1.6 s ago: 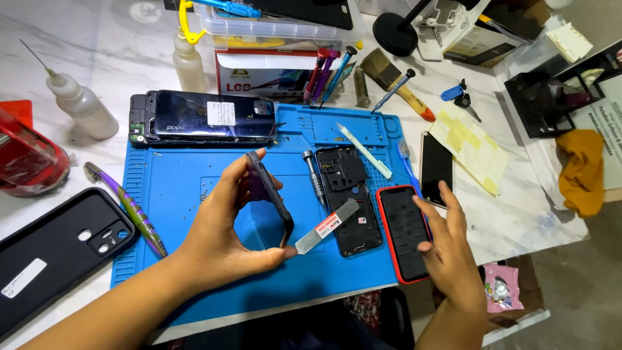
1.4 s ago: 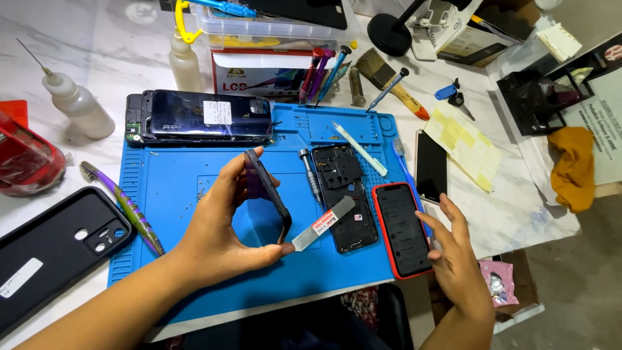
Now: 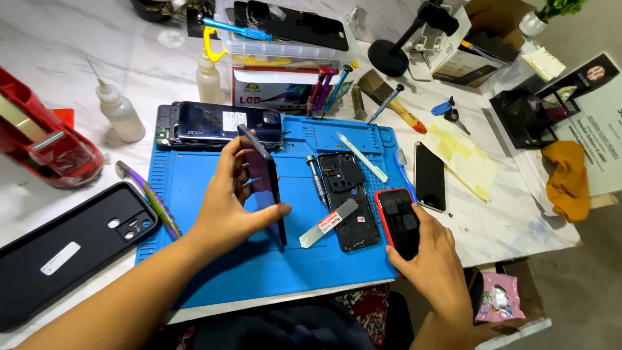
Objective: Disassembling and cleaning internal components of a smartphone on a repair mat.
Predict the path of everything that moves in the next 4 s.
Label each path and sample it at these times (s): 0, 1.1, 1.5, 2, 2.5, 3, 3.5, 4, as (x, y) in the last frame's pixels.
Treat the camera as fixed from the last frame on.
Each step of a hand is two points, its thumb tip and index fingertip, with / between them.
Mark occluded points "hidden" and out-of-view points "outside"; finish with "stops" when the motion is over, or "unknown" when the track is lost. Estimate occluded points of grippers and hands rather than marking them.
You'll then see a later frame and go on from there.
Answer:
opened smartphone with exposed battery: (265, 185) (263, 210) (263, 215) (288, 217) (379, 211) (375, 217) (283, 243) (281, 241)
smartphone in red case: (400, 227) (467, 206) (460, 216) stops
flat metal pry tool with red and white label: (328, 223) (328, 223) (328, 223) (328, 223) (327, 228) (337, 226) (249, 150) (251, 163)
left hand: (287, 210)/(255, 141) (241, 197)/(286, 147) (243, 209)/(290, 149) (287, 255)/(300, 174) (303, 242)/(313, 209) (309, 246)/(314, 245) (230, 165)/(248, 158) (227, 161)/(237, 163)
right hand: (390, 250)/(417, 205) (450, 221)/(494, 201) (434, 216)/(473, 193) (276, 282)/(316, 198) (355, 251)/(405, 191) (355, 260)/(401, 202) (291, 282)/(300, 226) (284, 276)/(295, 219)

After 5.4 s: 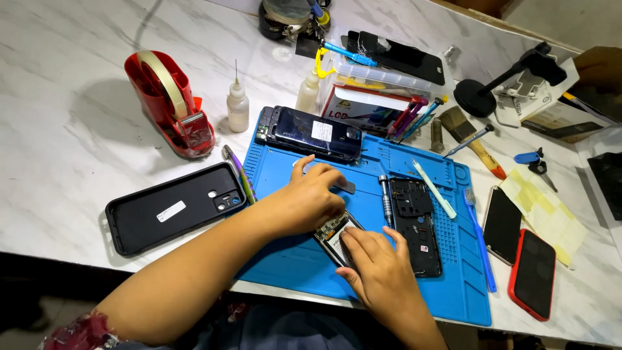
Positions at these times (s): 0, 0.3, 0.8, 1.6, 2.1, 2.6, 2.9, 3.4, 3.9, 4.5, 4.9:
opened smartphone with exposed battery: (346, 247) (343, 247) (344, 251) (347, 250) (348, 251) (352, 251) (350, 252) (353, 252) (352, 250) (359, 251) (374, 224)
left hand: (340, 213)/(334, 218) (341, 211)/(334, 213) (329, 207)/(336, 206) (328, 208)/(336, 205) (330, 209)/(334, 211) (334, 205)/(334, 204) (335, 210)/(329, 214) (333, 246)/(338, 215) (317, 259)/(348, 214) (318, 261)/(351, 215) (344, 249)/(361, 195)
right hand: (335, 270)/(343, 234) (331, 257)/(339, 236) (346, 244)/(344, 221) (349, 249)/(333, 233) (363, 243)/(344, 220) (402, 242)/(385, 216) (412, 262)/(405, 247) (380, 284)/(384, 255) (363, 301)/(391, 257) (373, 297)/(411, 270) (400, 258)/(427, 226)

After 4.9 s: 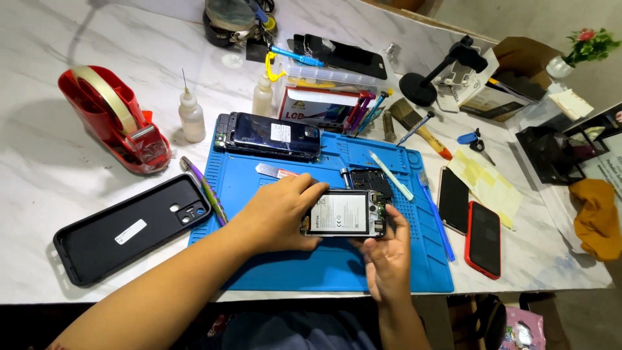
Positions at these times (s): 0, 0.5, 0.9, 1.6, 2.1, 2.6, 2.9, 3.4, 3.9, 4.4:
opened smartphone with exposed battery: (341, 213) (332, 254) (320, 270) stops
flat metal pry tool with red and white label: (285, 174) (285, 174) (285, 174) (292, 178) (309, 185) (328, 192) (324, 186) (322, 186) stops
left hand: (316, 241)/(325, 188) (339, 243)/(346, 207) (352, 238)/(365, 241) (382, 339)/(415, 323) (318, 168)/(334, 163) (304, 180)/(306, 180) (314, 193)/(315, 193) (309, 199)/(309, 195) (303, 200)/(304, 194) (304, 193)/(306, 188)
right hand: (368, 240)/(388, 208) (369, 235)/(376, 212) (341, 231)/(343, 213) (310, 192)/(314, 174) (320, 184)/(322, 177) (340, 161)/(339, 161) (339, 162)/(341, 159) (326, 173)/(332, 159) (318, 180)/(327, 152) (321, 177)/(322, 152)

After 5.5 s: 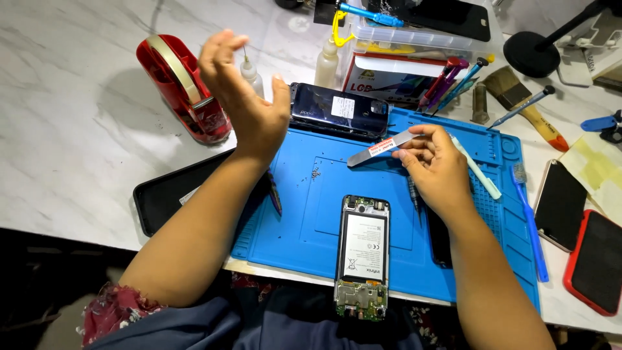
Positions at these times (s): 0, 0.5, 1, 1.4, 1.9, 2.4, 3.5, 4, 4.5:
translucent squeeze bottle with needle tip: (252, 80) (252, 79) (330, 114) (344, 160) (327, 138) (274, 71) (315, 166) (315, 169) (317, 177)
purple and green toothbrush: (272, 190) (272, 190) (272, 190) (272, 190) (272, 190) (272, 190) (416, 159) (401, 174) (406, 172)
left hand: (275, 81)/(246, 44) (265, 84)/(241, 52) (348, 125)/(344, 99) (346, 180)/(361, 154) (334, 157)/(342, 131) (301, 75)/(286, 47) (315, 183)/(329, 165) (303, 169)/(322, 167) (303, 172)/(316, 169)
right hand: (400, 154)/(409, 133) (450, 146)/(451, 141) (559, 144)/(546, 133) (533, 184)/(545, 183) (469, 148)/(471, 137) (296, 227)/(278, 215) (429, 180)/(430, 172) (422, 186)/(418, 180) (425, 184)/(421, 177)

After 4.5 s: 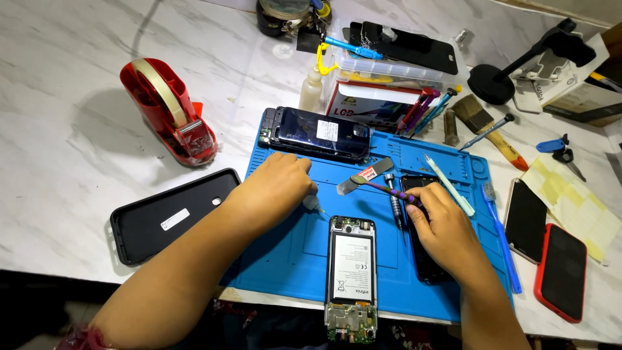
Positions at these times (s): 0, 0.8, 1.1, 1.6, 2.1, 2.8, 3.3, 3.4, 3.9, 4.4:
translucent squeeze bottle with needle tip: (307, 198) (306, 186) (295, 131) (249, 97) (241, 99) hidden hidden hidden (241, 115) (241, 115)
purple and green toothbrush: (394, 192) (394, 193) (391, 198) (380, 219) (379, 218) (383, 218) (376, 223) (379, 226) (394, 214) (381, 218)
left hand: (293, 194)/(306, 190) (292, 186)/(313, 182) (307, 145)/(311, 117) (267, 102)/(254, 80) (255, 106)/(229, 59) (277, 122)/(282, 73) (291, 123)/(303, 70) (292, 127)/(306, 74) (333, 207)/(358, 157) (334, 230)/(366, 165)
right hand: (410, 203)/(406, 197) (410, 204)/(406, 199) (409, 206)/(401, 199) (396, 220)/(385, 217) (394, 222)/(384, 212) (401, 222)/(389, 216) (394, 228)/(380, 222) (400, 229)/(384, 224) (414, 221)/(400, 214) (401, 225)/(385, 219)

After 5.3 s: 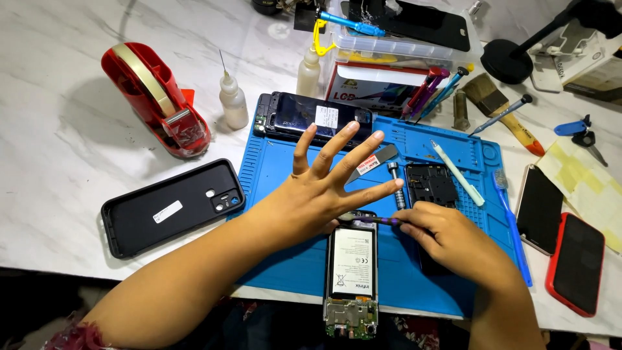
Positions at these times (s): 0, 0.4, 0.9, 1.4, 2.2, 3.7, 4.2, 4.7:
purple and green toothbrush: (384, 221) (380, 220) (388, 221) (380, 222) (394, 211) (374, 226) (377, 222) (393, 202)
left hand: (339, 188)/(401, 183) (320, 198)/(397, 176) (316, 175)/(389, 160) (315, 177)/(384, 157) (323, 191)/(384, 166) unknown
right hand: (402, 228)/(388, 220) (396, 227)/(386, 218) (410, 228)/(396, 221) (400, 229)/(385, 219) (415, 219)/(402, 210) (399, 236)/(382, 218) (402, 233)/(386, 214) (414, 215)/(399, 197)

